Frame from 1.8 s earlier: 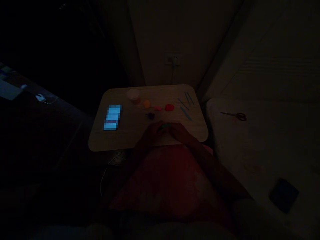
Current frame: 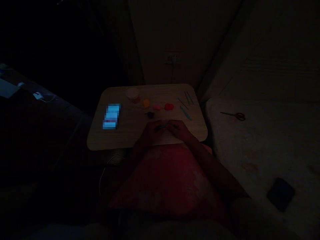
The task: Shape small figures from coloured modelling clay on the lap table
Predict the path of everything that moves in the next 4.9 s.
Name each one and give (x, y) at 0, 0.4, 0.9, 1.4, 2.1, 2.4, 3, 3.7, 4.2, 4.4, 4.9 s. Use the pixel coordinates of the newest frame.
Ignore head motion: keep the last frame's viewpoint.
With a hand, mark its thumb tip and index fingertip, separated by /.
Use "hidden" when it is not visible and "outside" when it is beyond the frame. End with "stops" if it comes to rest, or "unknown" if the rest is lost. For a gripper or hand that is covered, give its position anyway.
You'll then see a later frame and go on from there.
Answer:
left hand: (166, 128)/(162, 131) (168, 129)/(163, 130) (166, 126)/(166, 127) (164, 124)/(161, 129) (167, 128)/(166, 128) (166, 127)/(166, 129) (165, 125)/(163, 132) (168, 129)/(166, 128) (164, 123)/(163, 124) (167, 127)/(165, 125) (166, 125)/(164, 128)
right hand: (166, 126)/(169, 131) (167, 126)/(163, 126) (163, 131)/(161, 119) (165, 127)/(168, 132) (165, 125)/(167, 132) (167, 124)/(167, 132) (164, 129)/(165, 131) (169, 128)/(161, 121) (165, 128)/(163, 120) (164, 130)/(165, 126) (164, 126)/(166, 129)

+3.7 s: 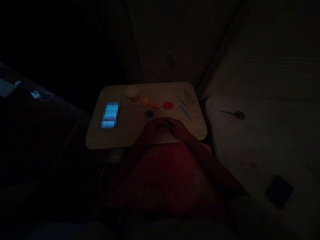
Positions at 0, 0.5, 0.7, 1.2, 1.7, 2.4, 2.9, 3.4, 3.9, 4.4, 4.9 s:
left hand: (167, 128)/(166, 127) (163, 122)/(162, 123) (166, 126)/(164, 124) (165, 124)/(163, 126) (165, 127)/(163, 131) (165, 126)/(164, 131) (162, 122)/(162, 119) (168, 126)/(163, 128) (167, 126)/(165, 131) (166, 126)/(164, 132) (167, 125)/(163, 127)
right hand: (168, 127)/(160, 120) (165, 127)/(162, 119) (163, 129)/(164, 125) (164, 125)/(165, 127) (165, 125)/(168, 130) (168, 121)/(167, 124) (167, 122)/(171, 123) (164, 125)/(168, 123) (164, 127)/(168, 127) (161, 136)/(164, 129) (165, 125)/(169, 126)

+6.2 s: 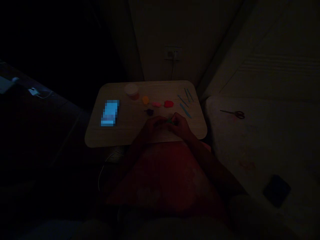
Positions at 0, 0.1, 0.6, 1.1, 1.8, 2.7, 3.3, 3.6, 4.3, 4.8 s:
left hand: (167, 126)/(167, 122) (168, 127)/(167, 121) (166, 123)/(165, 123) (166, 127)/(164, 128) (165, 124)/(165, 120) (165, 125)/(161, 125) (165, 124)/(164, 128) (166, 126)/(164, 129) (167, 127)/(167, 128) (165, 125)/(164, 130)
right hand: (164, 124)/(172, 123) (164, 123)/(171, 122) (164, 124)/(168, 125) (164, 124)/(169, 129) (167, 121)/(169, 122) (163, 125)/(167, 128) (165, 124)/(168, 127) (165, 123)/(167, 122) (167, 123)/(167, 122) (166, 123)/(168, 126)

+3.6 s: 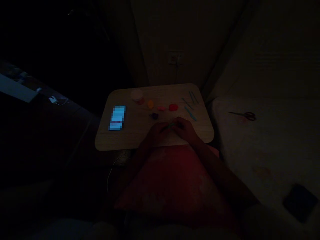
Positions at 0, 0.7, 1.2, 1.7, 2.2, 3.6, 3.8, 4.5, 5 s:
green modelling clay: (171, 124) (170, 126) (169, 127) (168, 126) (169, 128) (171, 129) (172, 133) (171, 123) (169, 124)
left hand: (171, 130)/(169, 132) (172, 130)/(172, 132) (171, 128)/(169, 134) (168, 128)/(168, 132) (170, 129)/(166, 135) (170, 128)/(167, 132) (171, 129)/(168, 134) (169, 128)/(167, 130) (167, 125)/(163, 128)
right hand: (170, 126)/(173, 125) (172, 126)/(172, 125) (171, 126)/(173, 129) (168, 128)/(170, 125) (169, 130)/(172, 131) (171, 126)/(172, 127) (170, 127)/(172, 130) (171, 125)/(173, 122) (166, 131)/(168, 130)

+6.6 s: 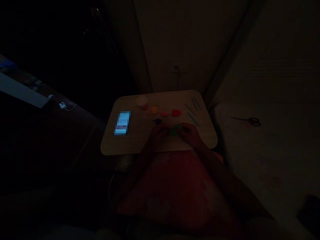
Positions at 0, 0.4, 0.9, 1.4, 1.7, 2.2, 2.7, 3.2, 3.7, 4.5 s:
green modelling clay: (175, 129) (176, 128) (173, 131) (176, 136) (176, 134) (175, 134) (175, 134) (174, 131) hidden hidden
left hand: (169, 130)/(170, 130) (173, 133)/(169, 130) (173, 132)/(169, 137) (175, 138)/(174, 137) (175, 136)/(173, 136) (174, 134)/(170, 136) (171, 131)/(171, 130) (172, 133)/(172, 130) (173, 133)/(168, 131) (171, 131)/(169, 131)

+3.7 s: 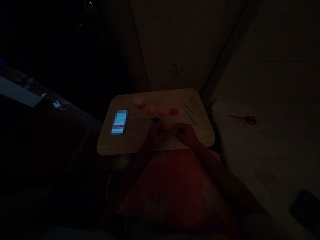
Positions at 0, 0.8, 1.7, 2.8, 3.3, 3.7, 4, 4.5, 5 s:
left hand: (170, 132)/(166, 130) (169, 130)/(166, 130) (171, 132)/(169, 132) (171, 132)/(170, 128) (170, 130)/(170, 127) (170, 129)/(168, 132) (172, 130)/(171, 132) (170, 131)/(165, 139) (169, 129)/(167, 139)
right hand: (170, 132)/(172, 132) (172, 132)/(173, 132) (169, 133)/(172, 129) (171, 131)/(172, 129) (172, 129)/(171, 130) (171, 131)/(172, 133) (171, 130)/(174, 135) (173, 129)/(177, 138) (171, 132)/(170, 133)

